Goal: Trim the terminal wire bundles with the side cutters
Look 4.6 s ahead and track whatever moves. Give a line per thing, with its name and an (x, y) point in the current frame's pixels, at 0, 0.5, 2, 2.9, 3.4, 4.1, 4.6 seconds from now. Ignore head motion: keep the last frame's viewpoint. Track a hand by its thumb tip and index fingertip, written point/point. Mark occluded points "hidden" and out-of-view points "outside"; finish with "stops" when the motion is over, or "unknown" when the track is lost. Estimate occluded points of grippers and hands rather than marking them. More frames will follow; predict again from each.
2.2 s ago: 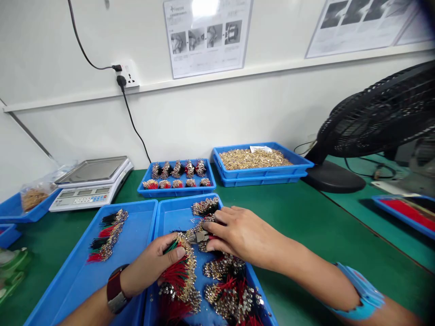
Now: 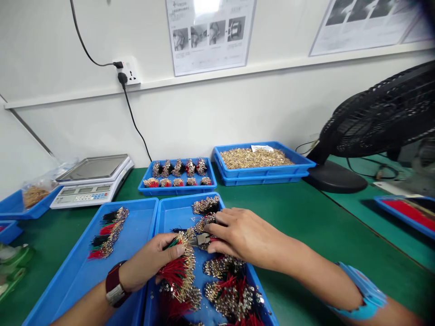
red-handled side cutters: (205, 238) (204, 240) (205, 242) (204, 247) stops
large red terminal wire bundle: (178, 268) (177, 271) (178, 265) (173, 279) (175, 277) (177, 281) (177, 284)
left hand: (190, 245)/(189, 254) (189, 245)/(191, 253) (188, 246)/(188, 252) (182, 257)/(187, 258) (183, 256)/(193, 250) (190, 260)/(192, 266) (190, 263)/(195, 267)
right hand: (206, 250)/(217, 239) (205, 252)/(215, 241) (208, 255)/(218, 245) (208, 263)/(207, 241) (208, 262)/(218, 247) (208, 262)/(214, 244) (208, 264)/(210, 246)

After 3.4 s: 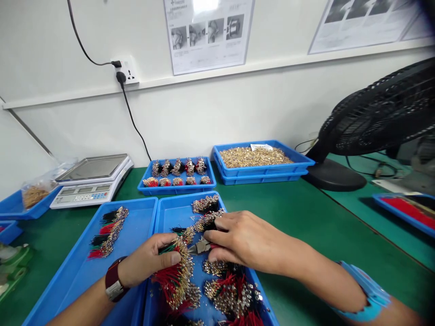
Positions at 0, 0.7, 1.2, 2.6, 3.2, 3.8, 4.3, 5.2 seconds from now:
left hand: (182, 255)/(192, 248) (189, 258)/(191, 264) (188, 262)/(194, 266) (188, 257)/(193, 263) (189, 255)/(197, 252) (191, 262)/(193, 269) (187, 248)/(193, 255) (190, 252)/(189, 261)

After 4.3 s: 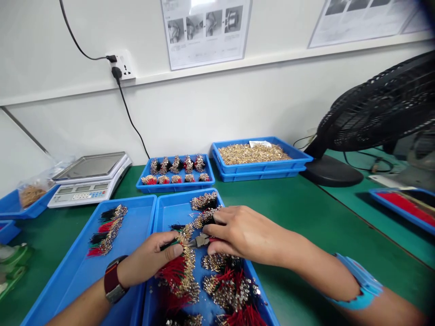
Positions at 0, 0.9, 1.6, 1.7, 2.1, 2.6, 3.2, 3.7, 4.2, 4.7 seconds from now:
red-handled side cutters: (204, 240) (205, 242) (202, 231) (202, 231) (202, 235) (203, 236) (203, 251) (203, 250) (203, 235) (203, 238)
large red terminal wire bundle: (177, 268) (178, 270) (176, 264) (176, 264) (176, 266) (176, 272) (175, 287) (176, 279) (176, 275) (176, 275)
left hand: (185, 245)/(191, 252) (188, 249)/(187, 258) (184, 241)/(188, 242) (184, 241)/(186, 244) (185, 241)/(190, 244) (188, 248)/(192, 256) (191, 263)/(182, 278) (189, 256)/(189, 266) (187, 251)/(195, 255) (187, 252)/(194, 260)
right hand: (207, 254)/(214, 238) (207, 257)/(217, 242) (204, 243)/(210, 229) (204, 243)/(211, 230) (204, 247)/(215, 236) (205, 250)/(214, 236) (206, 265)/(209, 249) (207, 264)/(214, 248) (206, 247)/(215, 236) (205, 252)/(212, 238)

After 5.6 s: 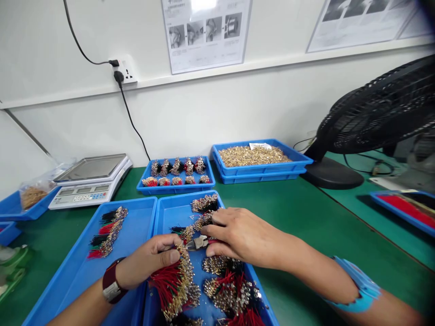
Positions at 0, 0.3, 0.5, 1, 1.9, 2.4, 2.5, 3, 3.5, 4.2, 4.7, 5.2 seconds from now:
red-handled side cutters: (203, 242) (202, 243) (202, 244) (203, 243) (204, 251) (204, 252) (204, 253) (204, 254) (203, 255) (201, 264) (202, 263) (202, 246)
large red terminal wire bundle: (173, 280) (173, 282) (173, 282) (174, 281) (175, 289) (171, 298) (170, 299) (174, 287) (170, 298) (165, 309) (166, 306) (142, 277)
left hand: (182, 253)/(182, 259) (182, 254)/(181, 261) (182, 254)/(182, 261) (186, 253)/(185, 264) (189, 260)/(182, 277) (187, 268)/(184, 287) (186, 270)/(182, 290) (188, 255)/(188, 267) (186, 268)/(181, 282) (181, 281)/(175, 296) (181, 279)/(181, 293) (147, 242)/(160, 250)
right hand: (206, 255)/(210, 239) (205, 257)/(205, 238) (205, 260)/(209, 241) (205, 257)/(211, 241) (207, 265)/(214, 249) (207, 267)/(213, 248) (206, 268)/(212, 250) (207, 268)/(217, 252) (207, 272)/(209, 249) (206, 283)/(207, 259) (206, 279)/(213, 259) (205, 257)/(213, 248)

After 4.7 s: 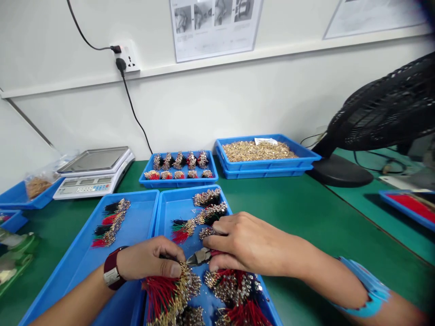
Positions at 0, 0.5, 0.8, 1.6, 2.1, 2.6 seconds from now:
red-handled side cutters: (205, 255) (205, 239) (205, 240) (206, 239) (208, 245) (239, 201)
large red terminal wire bundle: (169, 295) (145, 267) (144, 262) (149, 247) (151, 242) (149, 234)
left hand: (184, 270)/(183, 283) (150, 233)/(162, 241) (148, 231)/(160, 238) (153, 219)/(163, 232) (156, 214)/(164, 225) (149, 210)/(160, 219)
right hand: (208, 270)/(216, 252) (207, 249)/(216, 241) (207, 248)/(214, 240) (208, 250)/(216, 243) (209, 255)/(224, 250) (242, 210)/(236, 202)

